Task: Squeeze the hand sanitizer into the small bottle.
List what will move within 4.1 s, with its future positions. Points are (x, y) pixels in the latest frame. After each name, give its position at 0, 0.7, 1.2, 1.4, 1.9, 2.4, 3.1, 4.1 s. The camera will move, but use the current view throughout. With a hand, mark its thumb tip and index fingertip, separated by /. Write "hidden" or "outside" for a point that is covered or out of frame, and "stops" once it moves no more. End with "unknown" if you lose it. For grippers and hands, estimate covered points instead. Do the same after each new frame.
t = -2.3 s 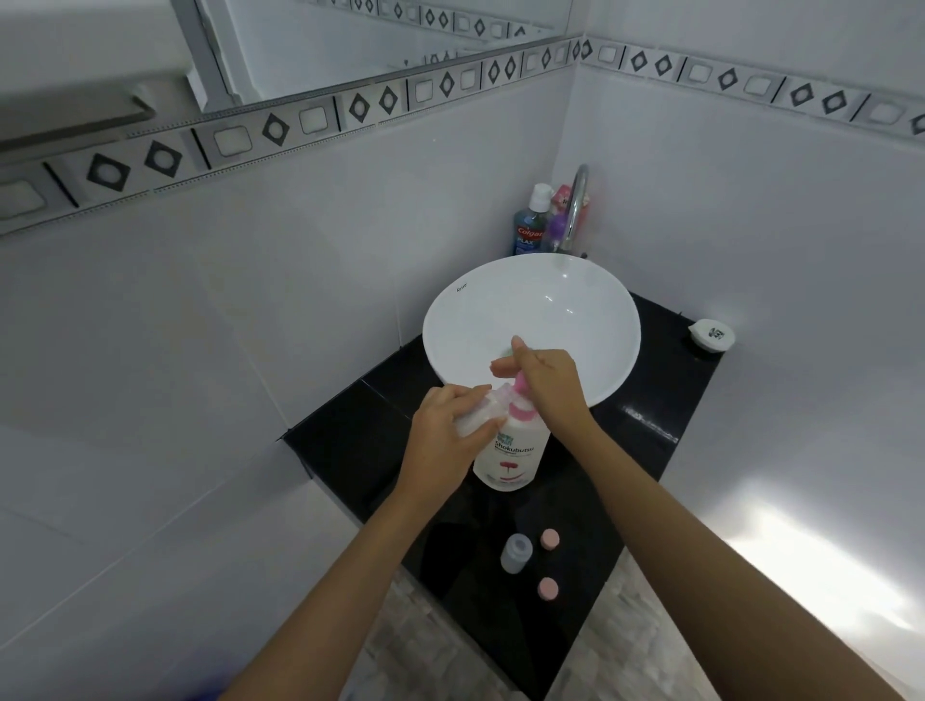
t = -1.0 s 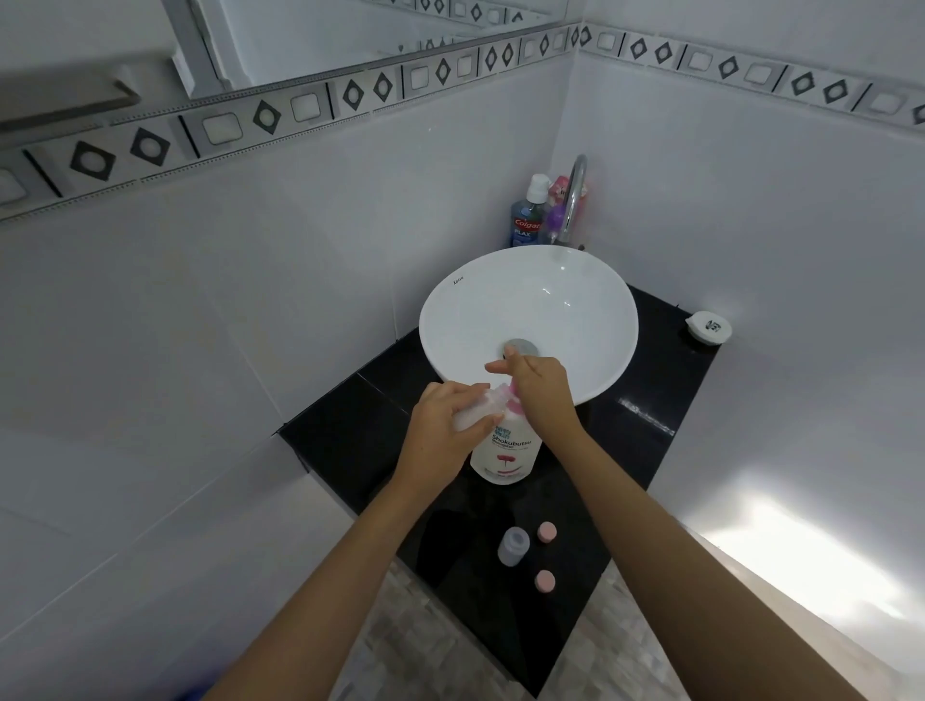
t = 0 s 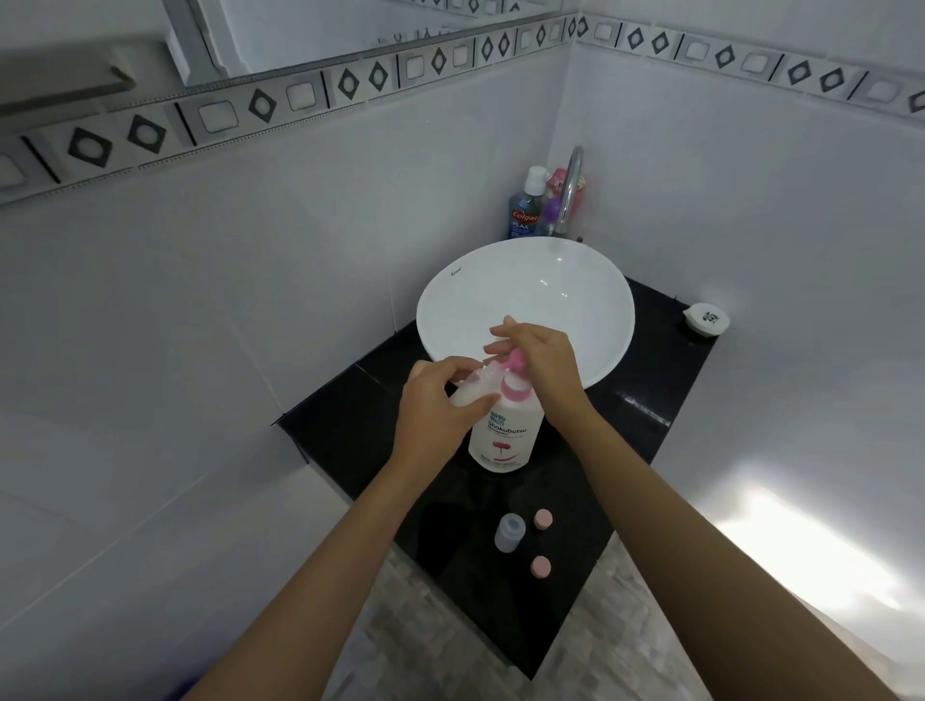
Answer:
small clear plastic bottle: (477, 384) (477, 389) (466, 494) (469, 513) (470, 527) stops
small clear plastic bottle: (509, 533) (509, 533) (509, 533) (509, 533) (509, 533) (510, 529) (471, 401) (471, 398)
left hand: (495, 392)/(480, 362) (493, 393)/(476, 364) (482, 502)/(469, 460) (481, 522)/(472, 477) (492, 537)/(488, 487) (519, 534)/(509, 509) (488, 404)/(471, 379) (490, 399)/(478, 372)
right hand: (507, 318)/(490, 335) (511, 329)/(489, 351) (510, 329)/(487, 353) stops

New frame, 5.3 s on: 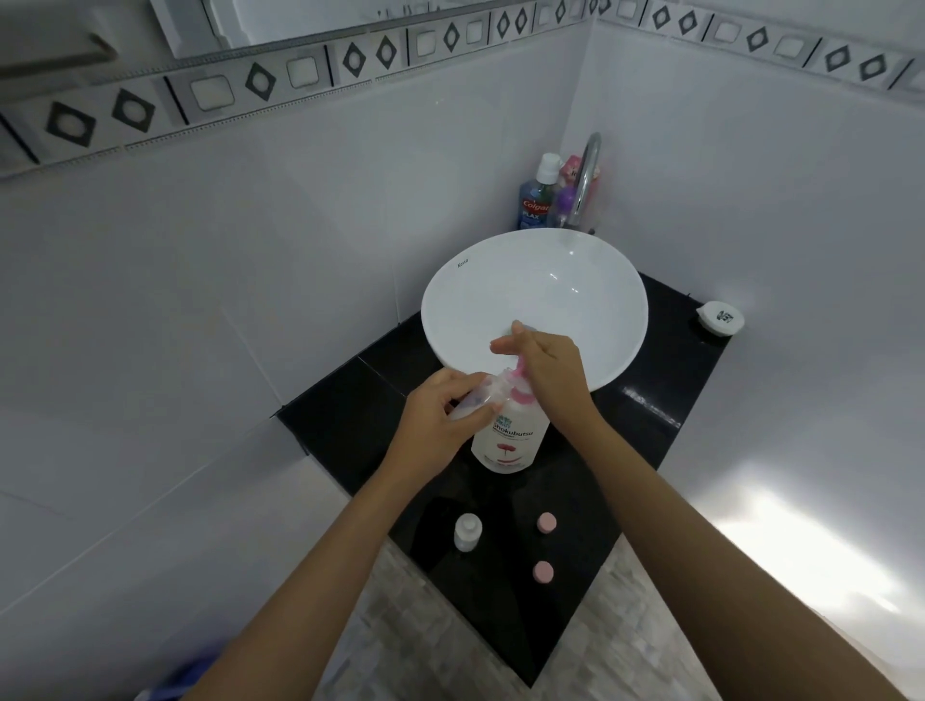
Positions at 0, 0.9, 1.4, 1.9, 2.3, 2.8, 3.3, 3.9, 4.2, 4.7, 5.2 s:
small clear plastic bottle: (481, 397) (484, 403) (483, 403) (484, 400) (484, 396) (479, 393) (479, 392) (484, 400) (487, 401) (483, 407) (482, 432)
left hand: (497, 397)/(496, 372) (497, 407)/(495, 381) (497, 405)/(496, 379) (498, 403)/(495, 377) (496, 400)/(497, 370) (496, 397)/(496, 367) (494, 395)/(494, 364) (498, 405)/(494, 375) (503, 405)/(493, 372) (497, 402)/(492, 371) (494, 420)/(492, 396)
right hand: (519, 324)/(494, 345) (521, 338)/(495, 355) (523, 338)/(495, 354) (524, 336)/(495, 356) (524, 331)/(495, 350) (526, 321)/(499, 344) (525, 325)/(497, 344) (504, 354)/(489, 357) (515, 331)/(498, 344) (519, 321)/(511, 345) (538, 338)/(534, 374)

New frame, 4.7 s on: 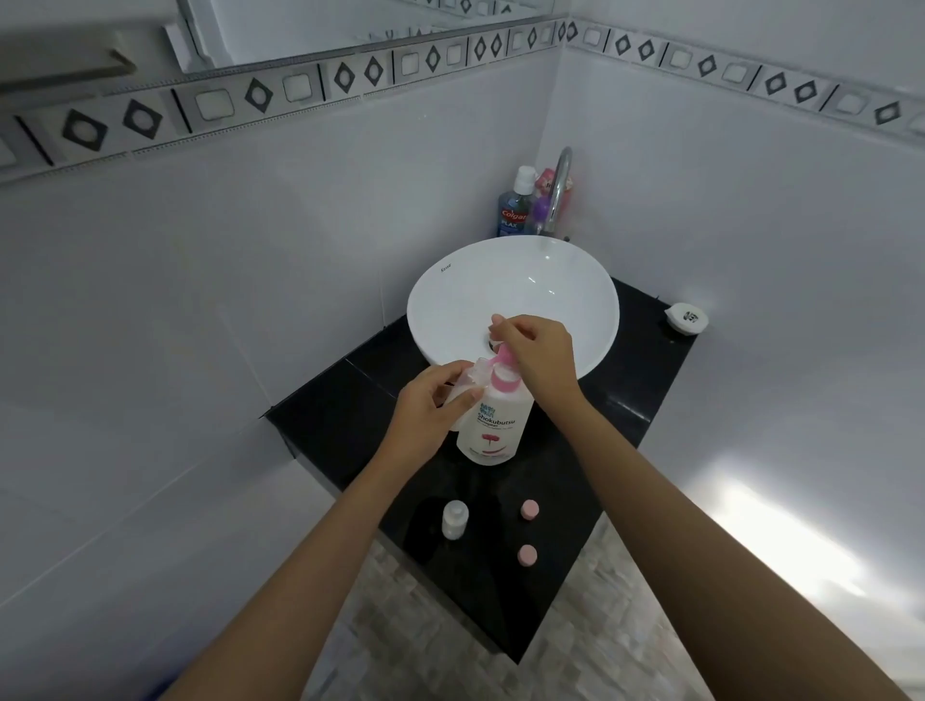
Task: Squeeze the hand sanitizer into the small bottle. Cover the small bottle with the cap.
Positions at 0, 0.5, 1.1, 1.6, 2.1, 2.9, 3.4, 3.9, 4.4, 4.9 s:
small clear plastic bottle: (467, 393) (466, 413) (470, 509) (467, 519) (488, 518) (502, 524) (505, 523) (507, 528) (507, 530) (511, 535)
small pink cap: (529, 509) (529, 509) (528, 512) (530, 505) (529, 500) (541, 518) (545, 520) (547, 526) stops
left hand: (480, 388)/(475, 361) (478, 404)/(475, 382) (488, 513)/(480, 482) (483, 522)/(483, 495) (506, 528)/(504, 500) (528, 538)/(525, 508) (533, 540)/(528, 507) (533, 545)/(529, 510) (534, 546)/(531, 517) (540, 548)/(536, 519)
right hand: (499, 314)/(492, 337) (517, 328)/(514, 364) (524, 499)/(535, 493) (526, 504)/(530, 505) (533, 499)/(519, 481) (545, 516)/(539, 504) (545, 511)/(544, 524) (550, 505)/(545, 520) (549, 522)/(543, 514) (551, 510)/(546, 525)

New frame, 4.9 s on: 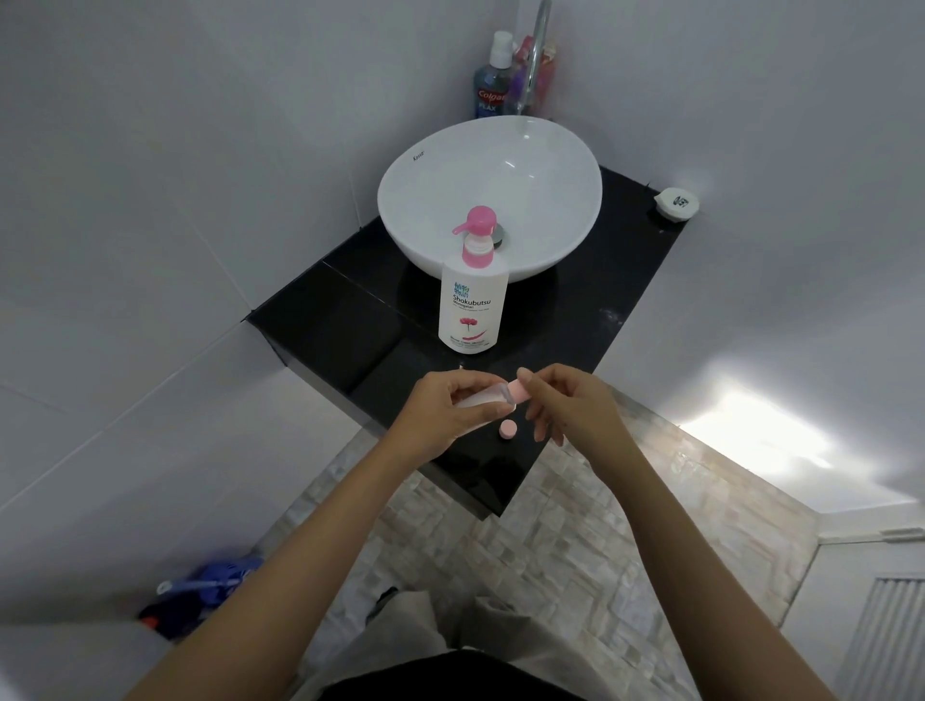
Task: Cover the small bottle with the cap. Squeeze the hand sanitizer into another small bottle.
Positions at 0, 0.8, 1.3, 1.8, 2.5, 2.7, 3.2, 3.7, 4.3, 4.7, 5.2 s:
small clear plastic bottle: hidden hidden (437, 404) (437, 404) (437, 398) (432, 396) (433, 396) (469, 405) (481, 409) (475, 406) (463, 403)
small pink cap: (519, 390) (511, 396) (504, 394) (473, 390) stops
small pink cap: (507, 429) (507, 429) (507, 429) (507, 429) (507, 429) (507, 427) (508, 428) (530, 376) (530, 393) (526, 388) (513, 386)
left hand: (510, 404)/(509, 382) (507, 414)/(504, 389) (492, 423)/(477, 376) (425, 415)/(416, 383) (443, 414)/(439, 390) (440, 410)/(434, 388) (439, 417)/(433, 386) (468, 422)/(466, 389) (475, 415)/(483, 388) (470, 410)/(478, 383) (458, 403)/(465, 381)
right hand: (521, 369)/(517, 386) (511, 382)/(505, 389) (498, 388)/(497, 381) (469, 389)/(466, 369) (511, 417)/(517, 389) (505, 422)/(513, 398) (506, 425)/(511, 425) (536, 377)/(527, 362) (534, 372)/(531, 388) (534, 368)/(525, 384) (519, 388)/(509, 369)

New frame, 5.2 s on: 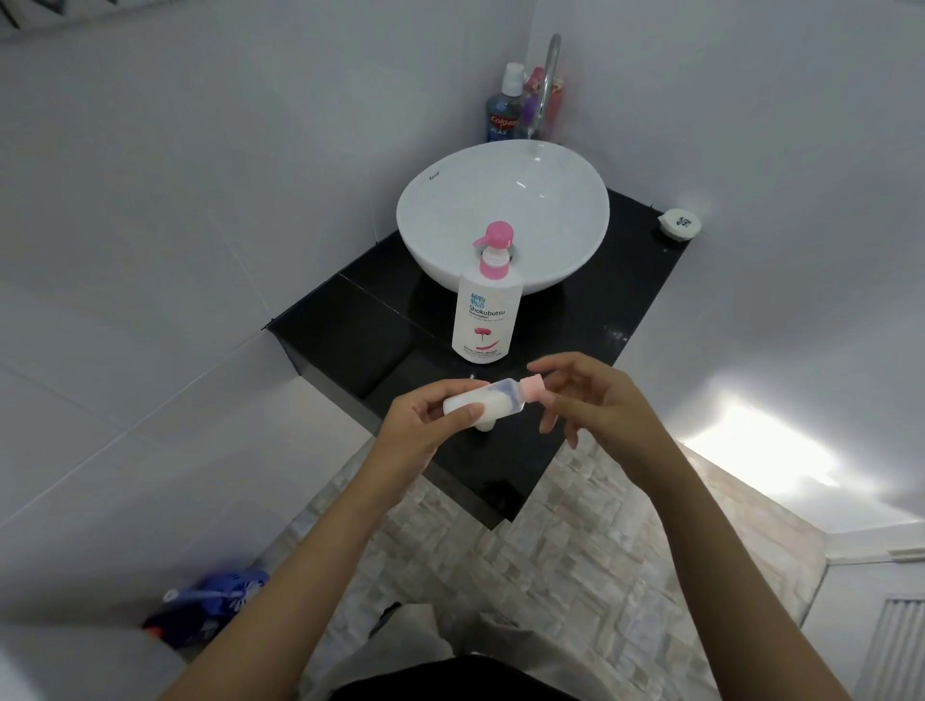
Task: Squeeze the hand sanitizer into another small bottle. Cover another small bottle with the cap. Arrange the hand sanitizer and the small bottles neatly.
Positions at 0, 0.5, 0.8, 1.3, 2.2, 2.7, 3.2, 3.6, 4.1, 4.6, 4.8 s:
white pump bottle with pink pump: (487, 314) (487, 314) (487, 314) (487, 314) (487, 314) (487, 314) (487, 314) (487, 313) (387, 282) (301, 265) (300, 263)
small clear plastic bottle: (484, 403) (487, 403) (488, 402) (489, 404) (452, 410) stops
small pink cap: (532, 387) (537, 388) (538, 389) (536, 386) (456, 391) stops
left hand: (479, 404)/(485, 383) (482, 404)/(489, 382) (485, 402)/(491, 381) (485, 405)/(493, 384) (457, 423)/(451, 399) (458, 427)/(455, 397) (463, 335)/(454, 295) (470, 327)/(469, 297) (385, 300)/(362, 279) (305, 278)/(276, 272) (305, 276)/(275, 270)
right hand: (537, 390)/(528, 372) (539, 372)/(531, 378) (539, 372)/(531, 379) (533, 385)/(523, 379) (535, 398)/(532, 396) (525, 401)/(523, 400) (513, 345)/(530, 312) (502, 325)/(505, 311) (409, 290)/(403, 277) (322, 268)/(310, 252) (324, 265)/(309, 252)

